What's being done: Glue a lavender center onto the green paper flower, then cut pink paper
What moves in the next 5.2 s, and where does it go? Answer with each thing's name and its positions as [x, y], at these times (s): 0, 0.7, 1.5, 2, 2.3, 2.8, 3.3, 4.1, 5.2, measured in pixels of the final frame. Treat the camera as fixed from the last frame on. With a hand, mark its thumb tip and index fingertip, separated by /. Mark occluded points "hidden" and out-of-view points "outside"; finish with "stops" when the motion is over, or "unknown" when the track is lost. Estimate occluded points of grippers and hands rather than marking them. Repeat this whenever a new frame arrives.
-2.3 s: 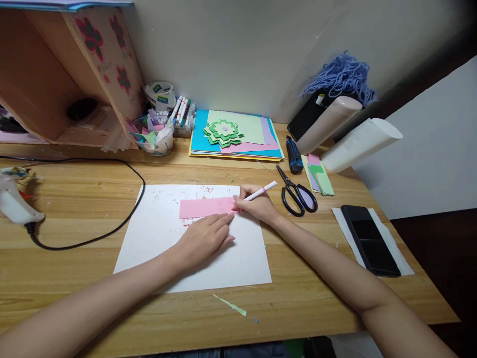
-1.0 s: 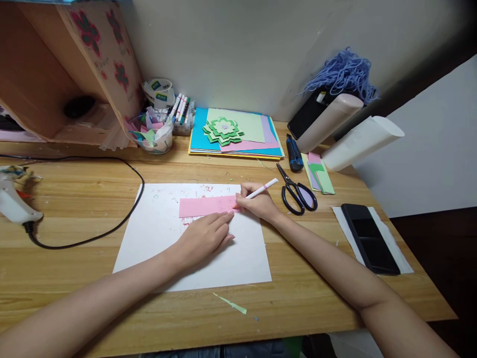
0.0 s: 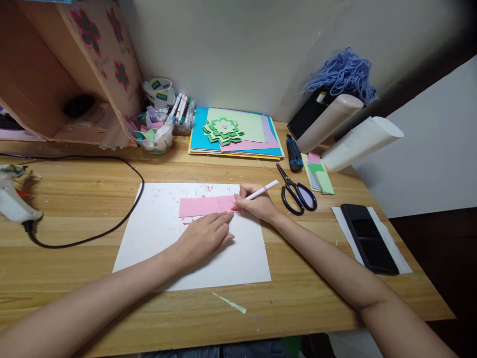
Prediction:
white and pink marker: [259, 193] [259, 192] [250, 188] [243, 187] stops
right hand: [235, 197]/[247, 203] [236, 194]/[247, 201] [223, 189]/[235, 193] [222, 189]/[233, 195] [223, 190]/[233, 195] [227, 192]/[236, 194] [226, 193]/[236, 195] [225, 194]/[235, 196] [222, 192]/[231, 196]

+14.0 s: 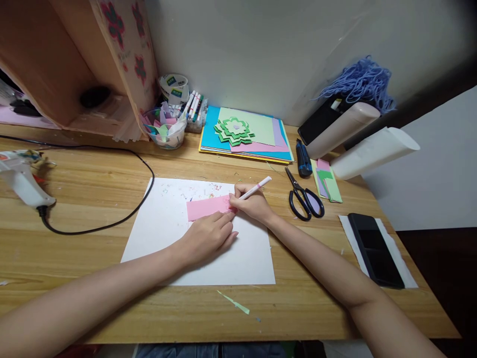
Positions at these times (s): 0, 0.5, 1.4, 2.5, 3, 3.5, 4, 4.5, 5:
white and pink marker: [252, 191] [252, 191] [253, 191] [265, 182] [276, 181] [283, 194] [271, 217] [266, 228] [216, 165]
left hand: [234, 234]/[229, 232] [235, 234]/[229, 231] [234, 234]/[228, 231] [234, 233]/[230, 230] [235, 231]/[233, 230] [235, 228]/[225, 228] [226, 214]/[221, 219] [227, 220]/[221, 229] [198, 177]/[199, 183]
right hand: [230, 198]/[241, 204] [231, 201]/[242, 205] [232, 199]/[244, 203] [238, 183]/[248, 192] [244, 177]/[247, 182] [253, 190]/[256, 191] [245, 214]/[239, 209] [239, 225]/[232, 221] [255, 199]/[247, 186]

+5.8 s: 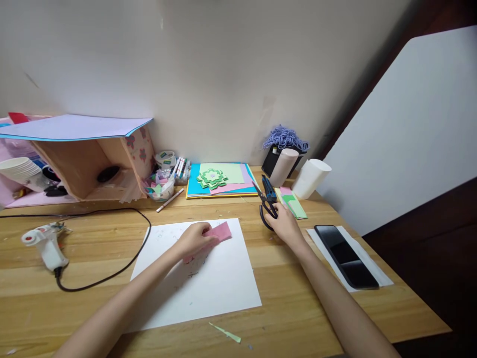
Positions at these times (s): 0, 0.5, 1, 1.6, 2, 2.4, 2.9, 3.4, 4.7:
pink paper strip: [213, 237] [196, 218] [199, 228] [199, 229] [197, 228] [193, 228] [189, 229] [186, 233] [213, 248]
black scissors: [265, 204] [238, 243] [237, 246] [235, 248] [233, 250] [233, 253] [233, 255] [233, 258] [237, 251]
left hand: [216, 236]/[210, 237] [205, 211]/[197, 221] [212, 219]/[199, 229] [212, 218]/[200, 229] [209, 220]/[197, 229] [206, 223]/[191, 229] [204, 226]/[187, 231] [202, 229]/[188, 234] [221, 232]/[216, 244]
right hand: [265, 214]/[268, 212] [244, 236]/[230, 254] [242, 239]/[229, 260] [239, 244]/[229, 259] [237, 248]/[229, 261] [239, 249]/[231, 266] [236, 255]/[232, 268] [235, 259]/[233, 272] [244, 247]/[228, 262]

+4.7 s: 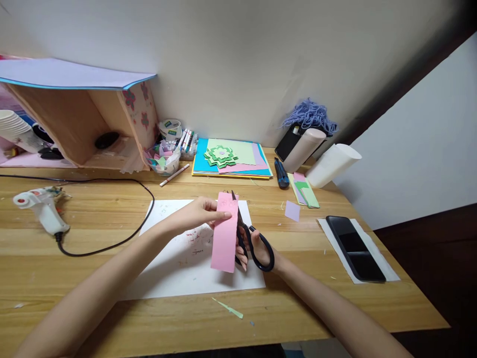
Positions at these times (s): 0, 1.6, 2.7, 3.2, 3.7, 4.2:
pink paper strip: [225, 232] [231, 236] [206, 219] [197, 214] [193, 214] [193, 214]
black scissors: [247, 235] [249, 239] [243, 237] [239, 238] [239, 242] [238, 243]
left hand: [233, 215]/[225, 226] [235, 217]/[230, 228] [226, 205]/[210, 213] [217, 205]/[204, 212] [208, 210]/[196, 213] [209, 209]/[199, 214]
right hand: [257, 232]/[235, 244] [250, 238]/[233, 246] [252, 237]/[234, 244] [247, 243]/[233, 248] [247, 247]/[234, 254] [249, 245]/[233, 255]

